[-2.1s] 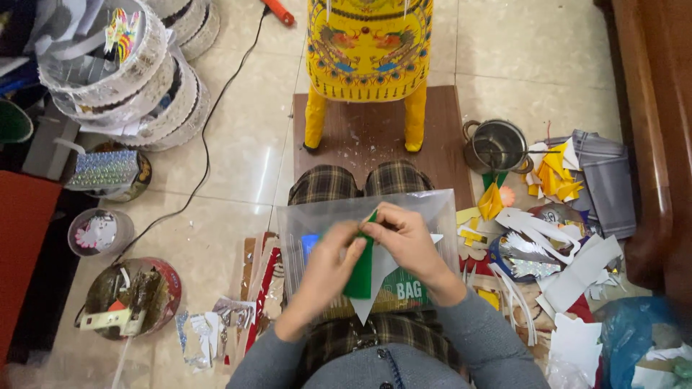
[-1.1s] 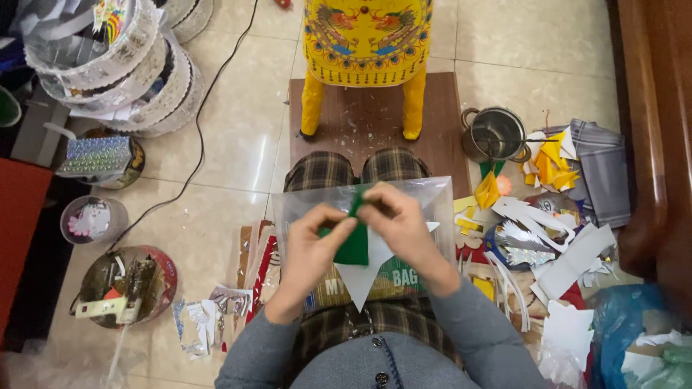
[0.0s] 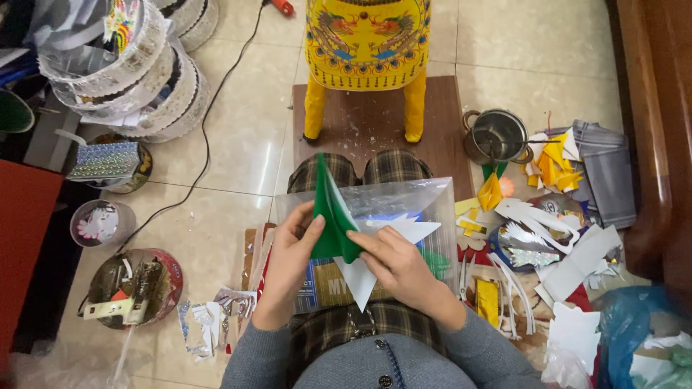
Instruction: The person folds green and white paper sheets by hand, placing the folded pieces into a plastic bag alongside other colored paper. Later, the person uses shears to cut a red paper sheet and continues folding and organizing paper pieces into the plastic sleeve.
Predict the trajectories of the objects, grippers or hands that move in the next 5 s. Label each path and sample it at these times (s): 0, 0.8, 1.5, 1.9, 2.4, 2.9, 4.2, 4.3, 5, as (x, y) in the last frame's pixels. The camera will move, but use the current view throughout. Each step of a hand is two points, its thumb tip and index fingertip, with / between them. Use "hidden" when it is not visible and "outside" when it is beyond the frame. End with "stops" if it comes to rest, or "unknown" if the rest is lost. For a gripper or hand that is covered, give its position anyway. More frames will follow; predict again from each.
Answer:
green paper piece: (333, 221) (389, 199) (400, 243) (387, 222) (367, 252) (358, 221) (369, 184) (366, 185) (313, 186)
green paper piece: hidden (328, 222) (366, 267) stops
left hand: (321, 220)/(323, 202) (293, 232)/(298, 216) (349, 287)/(356, 258) (332, 255)/(339, 243) (341, 254)/(348, 257) (339, 244)/(341, 226) (340, 243)/(346, 231) (341, 237)/(346, 231) (317, 222)/(318, 219)
right hand: (365, 252)/(348, 232) (409, 222)/(404, 197) (376, 263)/(369, 223) (393, 232)/(388, 231) (378, 250)/(372, 254) (374, 250)/(372, 236) (357, 230)/(369, 202) (349, 232)/(363, 203) (468, 210)/(487, 188)

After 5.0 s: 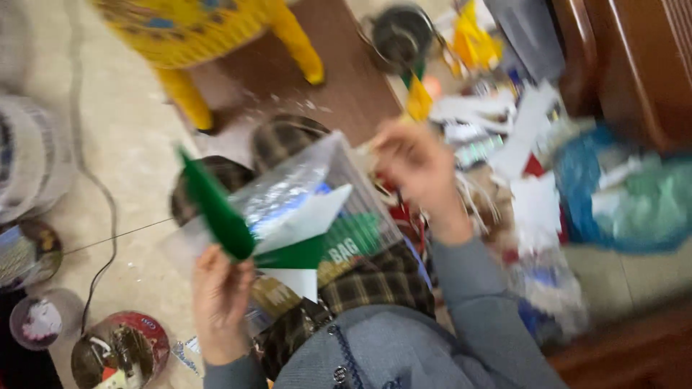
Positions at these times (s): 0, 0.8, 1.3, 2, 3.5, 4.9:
green paper piece: (216, 207) (250, 230) (325, 206) (339, 208) (415, 165) (415, 165)
green paper piece: (294, 255) (294, 255) (294, 255) (294, 255) (266, 282) (292, 293)
small cream stapler: hidden hidden (352, 237) (337, 229) hidden (330, 272)
left hand: (224, 255)/(227, 249) (237, 267)/(237, 256) (295, 243)/(291, 230) (289, 239)/(292, 230) (265, 291)/(268, 281) (270, 304)/(272, 302)
right hand: (378, 168)/(384, 138) (376, 181)/(383, 181) (348, 258)/(336, 219) (334, 245)/(330, 221) (437, 113)/(440, 105) (307, 275)/(303, 274)

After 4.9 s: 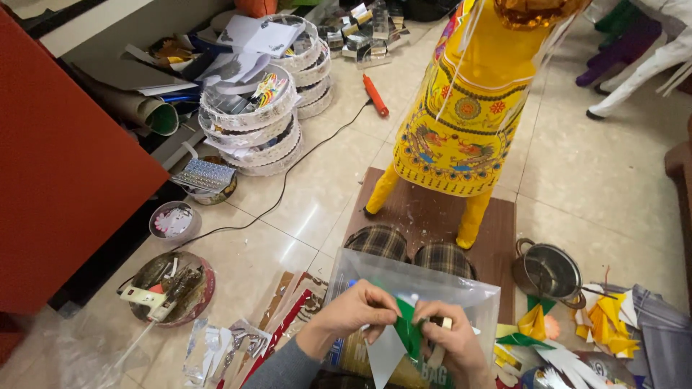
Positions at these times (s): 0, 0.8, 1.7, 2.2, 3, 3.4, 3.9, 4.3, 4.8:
green paper piece: (409, 328) (400, 304) (411, 287) (431, 279) (402, 253) (429, 278) (449, 282) (454, 275) (536, 346)
small cream stapler: (441, 340) (440, 333) (433, 335) (440, 323) (449, 294) (421, 308) (427, 297) (466, 310) (545, 349)
left hand: (395, 320)/(396, 320) (396, 315)/(409, 301) (399, 314)/(416, 288) (392, 303)/(398, 309) (377, 279)/(379, 274) (390, 287)/(394, 277) (407, 286)/(416, 271) (424, 290)/(430, 277) (382, 317)/(386, 305)
right hand: (423, 328)/(417, 325) (418, 338)/(417, 329) (405, 335)/(404, 330) (412, 319)/(430, 286) (447, 294)/(442, 263) (407, 314)/(415, 293) (410, 300)/(417, 294) (432, 315)/(466, 288) (531, 349)/(557, 349)

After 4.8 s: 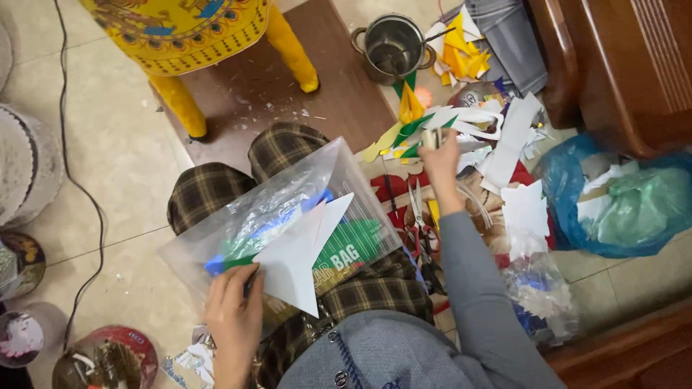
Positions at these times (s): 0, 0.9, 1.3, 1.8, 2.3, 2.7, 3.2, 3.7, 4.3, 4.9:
green paper piece: (424, 143) (404, 154) stops
white pointed paper piece: (290, 272) (294, 269) (300, 276) (288, 278) (268, 266) (258, 294) (303, 298) (310, 286) stops
stack of white pointed papers: (324, 221) (324, 221) (315, 220) (304, 231) (261, 274) (261, 274) (281, 252) (292, 234) (297, 237) (295, 248)
left hand: (260, 277)/(253, 266) (273, 266)/(253, 248) (279, 266)/(261, 249) (258, 288)/(257, 282) (252, 279)/(254, 268) (232, 285)/(235, 274) (286, 290)/(291, 287) (300, 255)/(294, 231) (297, 246)/(292, 239) (294, 247)/(293, 242)
right hand: (422, 149)/(439, 131) (407, 180)/(413, 163) (317, 243)/(305, 238) (311, 251)/(299, 237) (295, 298)/(289, 291) unknown

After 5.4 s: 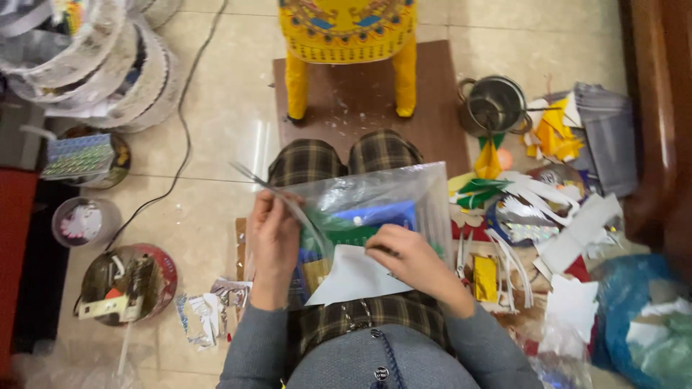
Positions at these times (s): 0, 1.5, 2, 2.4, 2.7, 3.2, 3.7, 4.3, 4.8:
white pointed paper piece: (357, 278) (381, 273) (368, 265) (379, 222) hidden hidden hidden hidden hidden
stack of white pointed papers: (294, 211) (477, 221) (467, 238) (386, 257) (412, 268) (389, 154) (355, 222) (362, 208) (362, 208)
clear plastic document bag: (353, 232) (353, 232) (353, 232) (353, 232) (360, 231) (365, 241) (374, 229) (373, 220) (388, 223)
left hand: (280, 197)/(279, 192) (363, 279)/(363, 249) (359, 261)/(357, 255) (370, 246)/(375, 238) (343, 224)/(350, 203) (351, 221)/(356, 215) (373, 324)/(380, 313) (369, 347)/(378, 338) (392, 357)/(385, 320)
right hand: (371, 250)/(364, 246) (495, 221)/(503, 209) (482, 232)/(485, 217) (389, 246)/(388, 230) (414, 255)/(405, 238) (396, 155)/(394, 143) (391, 245)/(383, 239) (417, 256)/(401, 244) (419, 246)/(410, 236)

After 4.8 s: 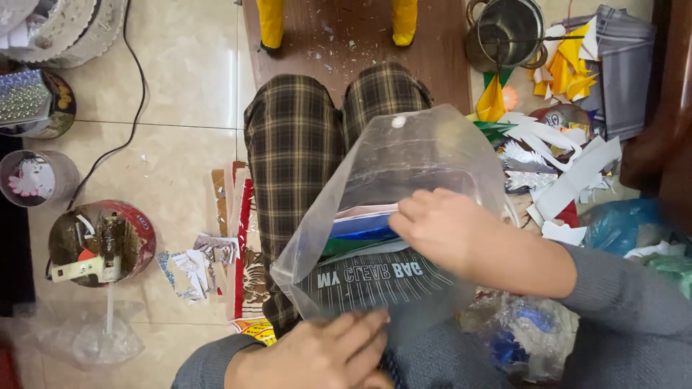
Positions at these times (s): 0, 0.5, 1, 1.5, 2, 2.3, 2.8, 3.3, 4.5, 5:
clear plastic document bag: (384, 229) (373, 215) (372, 222) (380, 215) (381, 217) (369, 211) (354, 219) stops
red pointed paper: hidden hidden (371, 228) (380, 223) (391, 219) (390, 209) (371, 182) (340, 200) (354, 233) (358, 229)
left hand: (388, 370)/(380, 328) (378, 322)/(370, 270) (375, 317)/(376, 282) (378, 317)/(375, 277) (377, 309)/(377, 276) (355, 285)/(363, 254) (317, 179)/(319, 174) (334, 224)/(320, 181) (346, 224)/(345, 206) (352, 225)/(353, 201)
right hand: (415, 235)/(406, 224) (401, 230)/(394, 216) (417, 235)/(415, 228) (418, 225)/(419, 213) (420, 205)/(414, 195) (430, 202)/(425, 195) (406, 189)/(406, 180) (346, 252)/(344, 244) (379, 202)/(371, 184) (383, 202)/(378, 195)

